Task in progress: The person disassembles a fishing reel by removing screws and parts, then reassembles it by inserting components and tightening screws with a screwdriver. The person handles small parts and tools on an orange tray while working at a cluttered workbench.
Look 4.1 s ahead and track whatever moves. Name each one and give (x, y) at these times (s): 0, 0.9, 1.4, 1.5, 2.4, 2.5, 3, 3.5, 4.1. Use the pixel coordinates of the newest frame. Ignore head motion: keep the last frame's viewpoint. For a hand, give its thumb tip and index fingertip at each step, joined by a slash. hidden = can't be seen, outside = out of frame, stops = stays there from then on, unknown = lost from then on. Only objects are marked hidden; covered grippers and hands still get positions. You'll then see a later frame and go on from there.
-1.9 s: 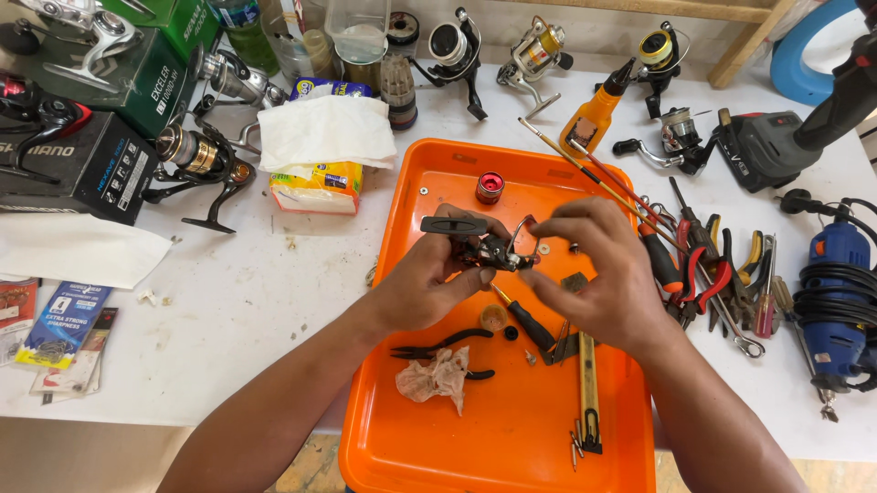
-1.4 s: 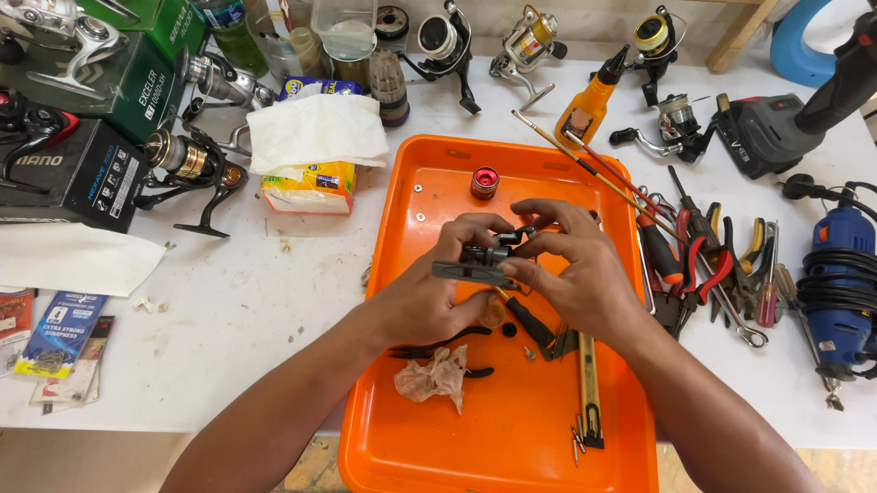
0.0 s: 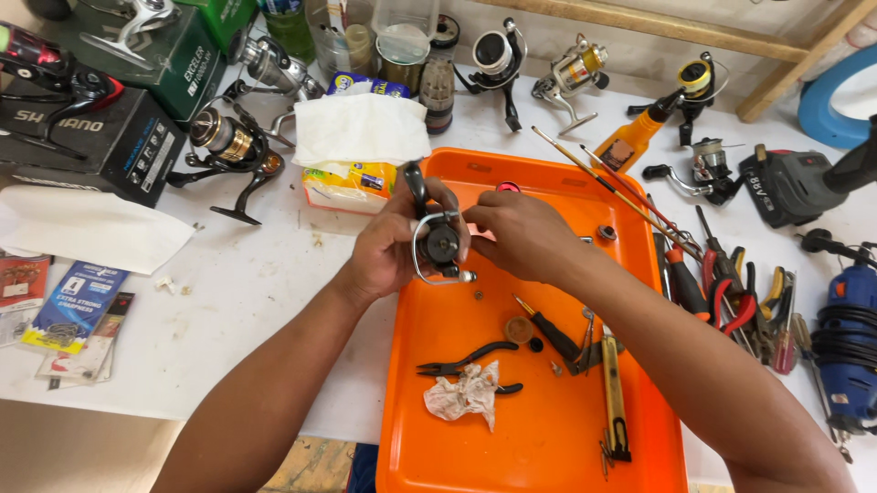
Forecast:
black spinning fishing reel: (437, 238) (436, 249) (468, 267) (476, 273) stops
small silver washer: hidden hidden (525, 272) (523, 286) (486, 286) (482, 285) hidden hidden hidden
left hand: (428, 227)/(454, 202) (429, 239)/(461, 221) (457, 259)/(490, 239) (463, 266)/(495, 244) (467, 266)/(501, 243) (462, 266)/(500, 240) (461, 266)/(496, 242) (462, 264)/(496, 241) (467, 271)/(501, 244)
right hand: (471, 241)/(473, 230) (464, 232)/(466, 227) (534, 271)/(527, 264) (534, 283)/(532, 278) (507, 272)/(497, 271) (517, 275)/(505, 268) (489, 283)/(484, 276) (487, 280)/(485, 277) (491, 286)/(485, 286)

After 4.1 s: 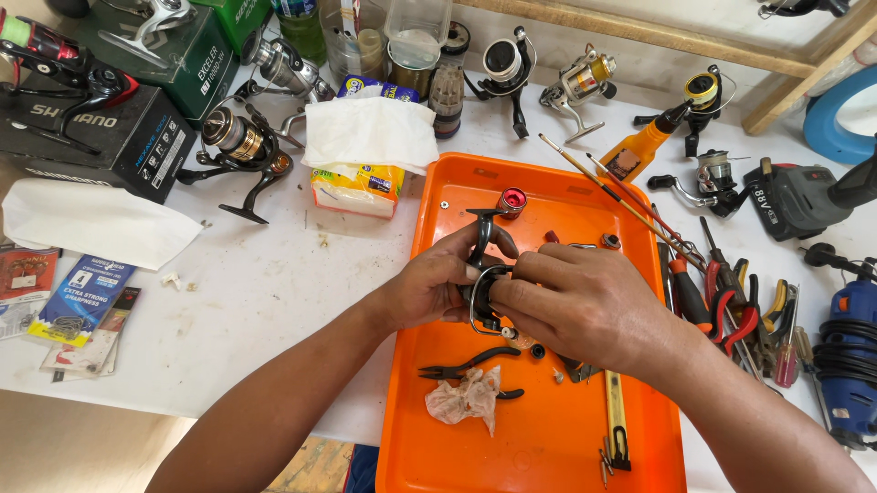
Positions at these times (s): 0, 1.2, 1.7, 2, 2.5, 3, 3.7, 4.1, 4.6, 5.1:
right hand: (499, 293)/(494, 293) (497, 309)/(483, 303) (501, 299)/(499, 291) (503, 301)/(500, 289) (506, 299)/(497, 285) (505, 293)/(505, 281) (504, 292)/(504, 281) (504, 293)/(506, 284) (505, 301)/(504, 286) (516, 298)/(502, 276)

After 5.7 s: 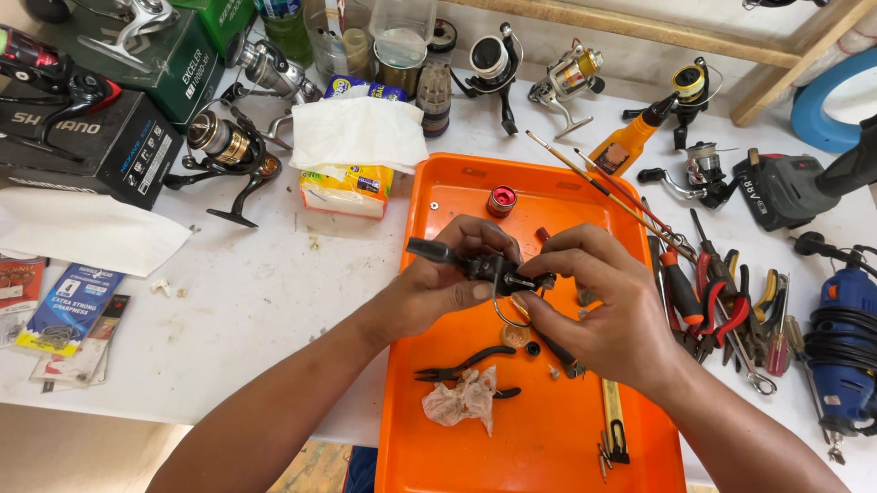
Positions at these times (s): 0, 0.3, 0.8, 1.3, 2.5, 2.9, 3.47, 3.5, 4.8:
black spinning fishing reel: (486, 270) (484, 270) (486, 271) (485, 272) (414, 190) (412, 197) (453, 250) (454, 252) (487, 275)
small silver washer: hidden hidden hidden hidden (423, 188) (422, 198) (460, 254) (462, 256) hidden
small metal nut: hidden hidden hidden hidden (473, 299) (473, 299) hidden hidden (549, 295)
left hand: (491, 289)/(505, 239) (497, 291)/(503, 240) (502, 293)/(508, 238) (500, 291)/(506, 250) (401, 196)/(411, 154) (397, 193)/(421, 164) (444, 236)/(472, 209) (446, 239)/(475, 212) (488, 279)/(507, 250)
right hand: (520, 291)/(523, 269) (518, 273)/(517, 267) (520, 277)/(525, 274) (514, 279)/(525, 276) (530, 209)/(548, 226) (488, 212)/(490, 212) (489, 300)/(486, 283) (485, 302)/(482, 283) (545, 304)/(555, 297)

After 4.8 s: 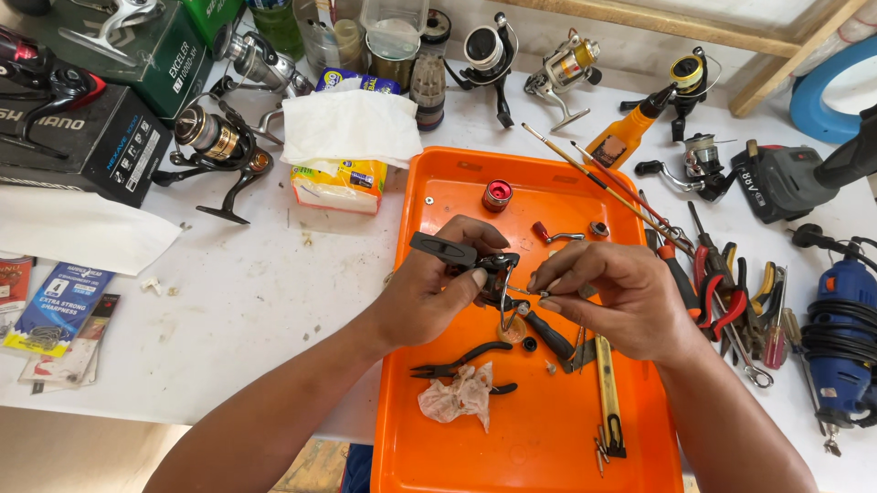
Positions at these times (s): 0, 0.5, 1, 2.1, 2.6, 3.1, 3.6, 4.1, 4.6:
black spinning fishing reel: (482, 273) (489, 275) (495, 276) (501, 275) stops
left hand: (483, 276)/(502, 247) (485, 274)/(504, 243) (488, 275)/(505, 243) (494, 275)/(509, 241) (499, 280)/(513, 241) stops
right hand: (540, 302)/(551, 294) (522, 301)/(528, 285) (520, 292)/(525, 275) (520, 284)/(526, 276) (519, 286)/(531, 278) (517, 286)/(527, 279) (522, 287)/(529, 276) (523, 283)/(530, 281) (526, 281)/(528, 287)

